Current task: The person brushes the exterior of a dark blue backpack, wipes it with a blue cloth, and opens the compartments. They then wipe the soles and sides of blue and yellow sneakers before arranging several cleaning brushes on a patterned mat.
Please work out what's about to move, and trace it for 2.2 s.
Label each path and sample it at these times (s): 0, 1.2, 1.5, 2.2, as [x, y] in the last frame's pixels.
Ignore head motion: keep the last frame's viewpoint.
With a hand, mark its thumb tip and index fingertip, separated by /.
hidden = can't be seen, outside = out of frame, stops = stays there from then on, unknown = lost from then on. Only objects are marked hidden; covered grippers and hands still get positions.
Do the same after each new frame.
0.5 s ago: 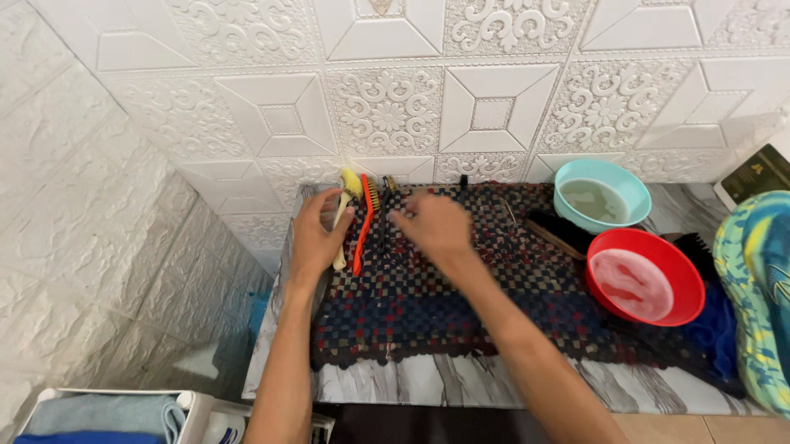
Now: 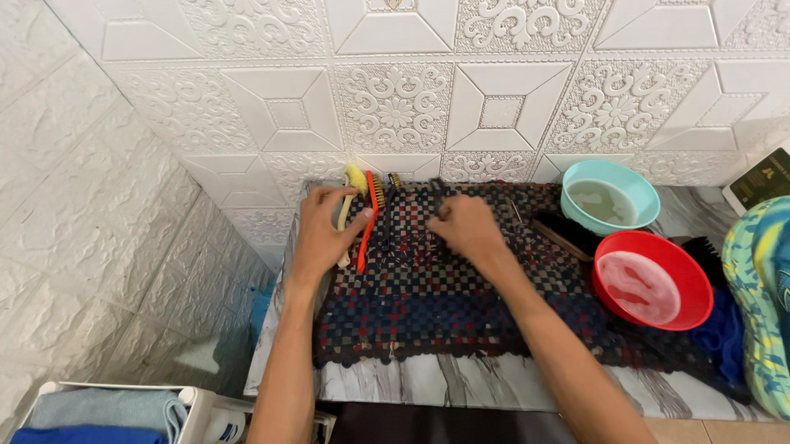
small black brush: [442, 212] [416, 205] stops
small black brush: hidden [473, 281] [422, 199] [422, 205]
left hand: [376, 220]/[360, 200] [343, 203]/[339, 193] [347, 205]/[339, 195] [355, 206]/[348, 196]
right hand: [436, 230]/[445, 236] [490, 324]/[499, 314] [400, 219]/[409, 217] [419, 217]/[429, 216]

